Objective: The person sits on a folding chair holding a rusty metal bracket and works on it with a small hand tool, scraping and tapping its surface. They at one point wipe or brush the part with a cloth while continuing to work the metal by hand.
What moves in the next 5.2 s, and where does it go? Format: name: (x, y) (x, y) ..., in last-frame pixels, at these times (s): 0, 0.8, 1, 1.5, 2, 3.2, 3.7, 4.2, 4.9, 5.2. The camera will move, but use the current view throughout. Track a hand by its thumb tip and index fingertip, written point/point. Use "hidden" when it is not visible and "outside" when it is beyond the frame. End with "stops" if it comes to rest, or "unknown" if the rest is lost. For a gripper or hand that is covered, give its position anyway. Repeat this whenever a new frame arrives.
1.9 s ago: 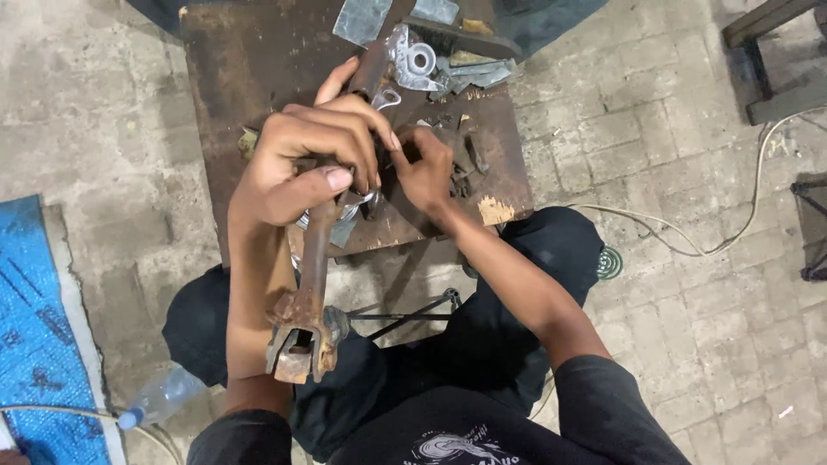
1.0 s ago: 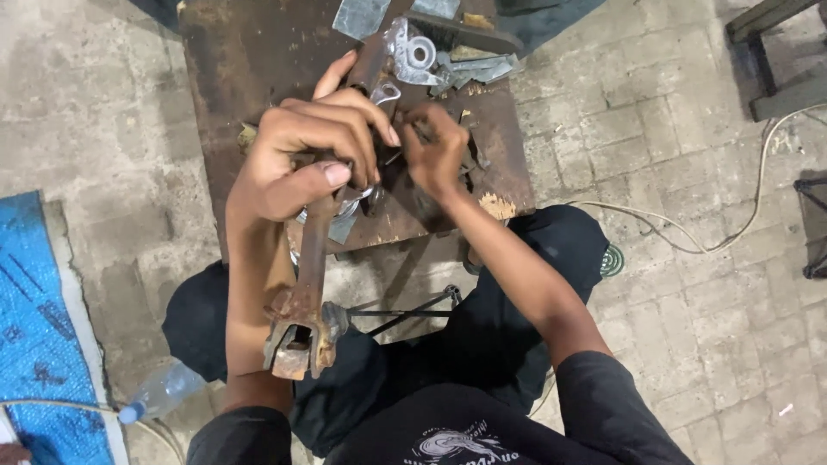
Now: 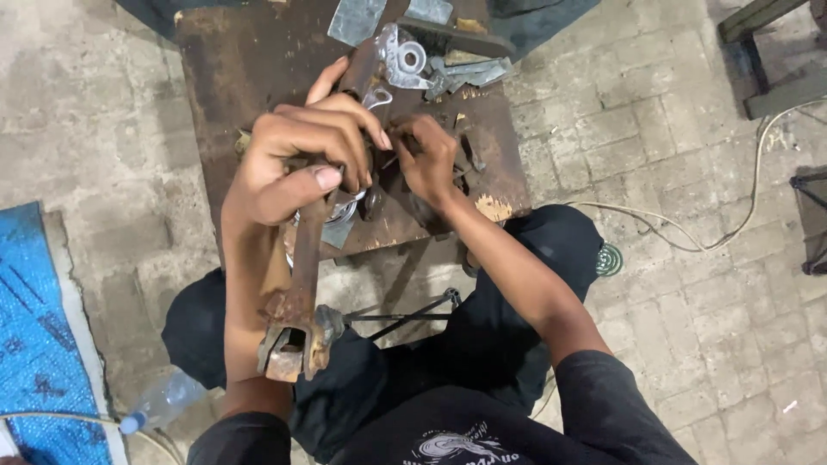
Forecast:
long rusty metal bracket: (314, 213) (314, 212) (317, 213) (320, 212) (330, 209) (316, 214) (319, 212) (322, 212) (324, 210) (338, 214)
left hand: (340, 178)/(341, 195) (340, 177)/(341, 195) (342, 174)/(343, 196) (346, 174)/(345, 194) (357, 168)/(357, 189) (341, 176)/(348, 201) (343, 174)/(352, 196) (346, 174)/(352, 196) (347, 172)/(347, 196) (361, 178)/(359, 197)
right hand: (394, 141)/(393, 131) (396, 148)/(387, 138) (395, 173)/(382, 164) (389, 170)/(387, 155) (395, 159)/(388, 144) (394, 202)/(384, 194) (383, 209)/(365, 206) (392, 206)/(366, 204) (394, 190)/(382, 199) (402, 195)/(404, 202)

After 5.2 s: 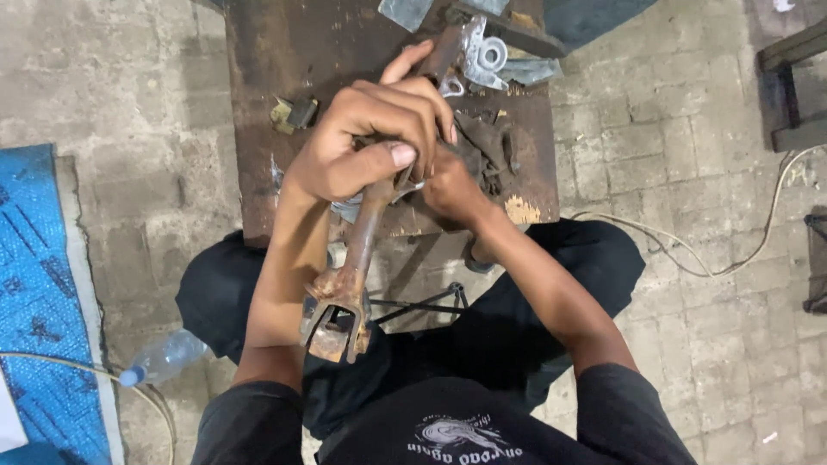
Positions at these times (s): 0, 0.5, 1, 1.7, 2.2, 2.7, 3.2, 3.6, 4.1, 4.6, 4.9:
right hand: (424, 182)/(425, 190) (422, 184)/(419, 185) (418, 183)/(416, 188) (428, 169)/(420, 176) (416, 188)/(413, 192) (416, 185)/(419, 190) (409, 195)/(394, 187) (414, 186)/(419, 194) (412, 188)/(403, 187) (418, 181)/(415, 182) (416, 182)/(410, 177)

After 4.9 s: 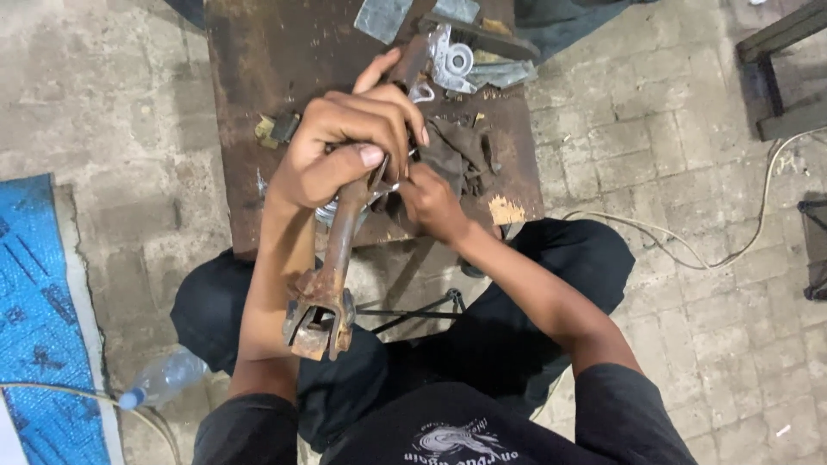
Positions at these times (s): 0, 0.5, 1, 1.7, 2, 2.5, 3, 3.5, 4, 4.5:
long rusty metal bracket: (353, 194) (351, 193) (341, 190) (331, 186) (318, 180) (328, 183) (330, 184) (331, 186) (325, 180) (310, 174)
small metal scraper: hidden hidden hidden (386, 185) (388, 184) (389, 187) (394, 164) (390, 167) (386, 171) (388, 188)
left hand: (383, 157)/(384, 182) (381, 156)/(382, 181) (371, 152)/(368, 181) (360, 149)/(359, 179) (348, 145)/(350, 172) (357, 148)/(356, 175) (356, 149)/(359, 175) (359, 152)/(359, 178) (355, 142)/(353, 171) (337, 141)/(344, 166)
right hand: (403, 190)/(398, 186) (402, 196)/(392, 192) (401, 194)/(387, 186) (401, 200)/(382, 189) (400, 201)/(385, 187) (399, 209)/(388, 196) (404, 178)/(391, 169) (402, 171)/(391, 162) (400, 184)/(385, 175) (398, 207)/(385, 194)

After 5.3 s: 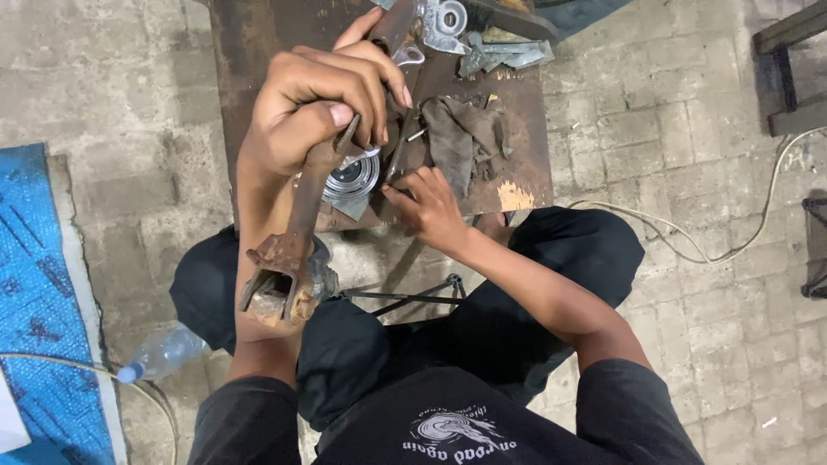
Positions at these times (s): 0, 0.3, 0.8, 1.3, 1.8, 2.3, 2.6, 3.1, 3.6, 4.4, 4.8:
long rusty metal bracket: (322, 156) (325, 157) (336, 162) (335, 162) (347, 165) (319, 125) (291, 109) (285, 101) (278, 101) stops
small metal scraper: (386, 185) (385, 186) (387, 189) (389, 192) (391, 195) (407, 188) (414, 178) (419, 178) (424, 177) (417, 179) (417, 186)
left hand: (352, 119)/(358, 146) (354, 121)/(361, 149) (370, 121)/(367, 156) (366, 122)/(366, 153) (377, 122)/(373, 154) (327, 77)/(352, 109) (293, 60)/(325, 85) (280, 51)/(321, 73) (272, 52)/(312, 76) stops
right hand: (396, 202)/(384, 186) (393, 200)/(384, 186) (388, 211)/(380, 196) (403, 194)/(389, 190) (397, 200)/(392, 194) (410, 194)/(409, 190) (418, 192)/(415, 179) (419, 186)/(422, 181) (424, 184)/(433, 189) (418, 184)/(429, 187) (421, 193)/(426, 191)

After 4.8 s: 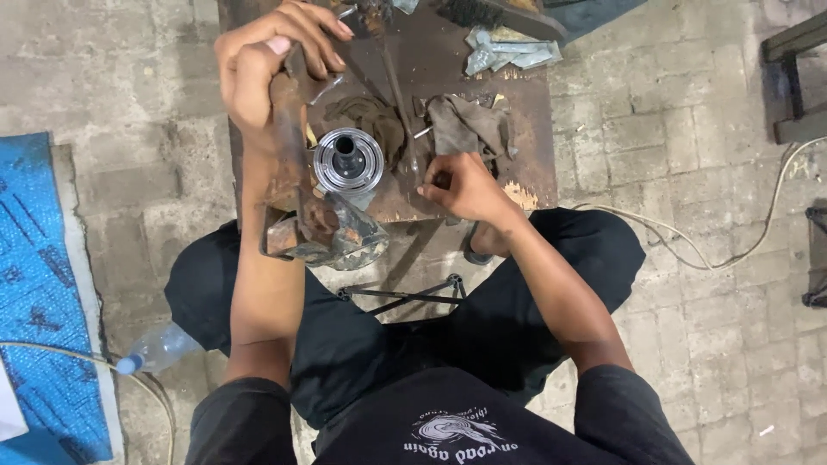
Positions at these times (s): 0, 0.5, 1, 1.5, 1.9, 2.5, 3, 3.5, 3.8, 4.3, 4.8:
dirty gray-brown cloth: (469, 129) (469, 129) (469, 129) (469, 129) (469, 129) (469, 129) (469, 129) (469, 129) (469, 129) (469, 129) (455, 146)
small metal scraper: (421, 185) (426, 170) (417, 176) (415, 171) (415, 168) (414, 165) (416, 170) (417, 174) (416, 171) (419, 166) hidden
right hand: (425, 191)/(430, 190) (428, 177)/(431, 175) (417, 182)/(422, 176) (421, 185)/(412, 157) (414, 177)/(412, 164) (414, 170)/(413, 163) (420, 182)/(411, 160) (424, 188)/(413, 167) (420, 183)/(418, 168) (424, 177)/(425, 161) (468, 147)/(467, 142)

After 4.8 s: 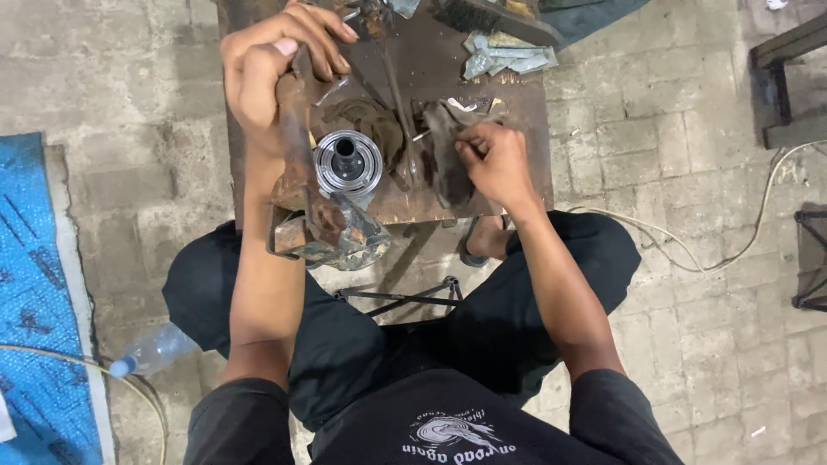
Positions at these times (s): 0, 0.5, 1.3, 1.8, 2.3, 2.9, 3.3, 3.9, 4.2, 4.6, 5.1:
long rusty metal bracket: (292, 96) (295, 95) (289, 96) (289, 97) (309, 117) (363, 169) (363, 170) (372, 173) (371, 173) (378, 178) (378, 179)
dirty gray-brown cloth: (452, 147) (440, 145) (439, 152) (430, 155) (430, 152) (449, 143) (447, 163) (445, 159) (452, 134) (452, 88) (437, 187)
left hand: (287, 47)/(329, 76) (290, 46)/(330, 74) (285, 45)/(326, 72) (284, 47)/(327, 72) (313, 69)/(343, 93) (384, 120)/(388, 154) (384, 127)/(385, 160) (392, 129)/(394, 160) (391, 126)/(392, 160) (400, 132)/(395, 166) (398, 132)/(399, 164)
right hand: (465, 148)/(464, 144) (429, 186)/(425, 185) (418, 182)/(427, 177) (436, 157)/(441, 156) (415, 187)/(403, 173) (422, 157)/(412, 153) (427, 163)/(417, 155) (432, 168)/(424, 161) (434, 159)/(425, 150) (443, 115)/(432, 94) (429, 155)/(425, 144)

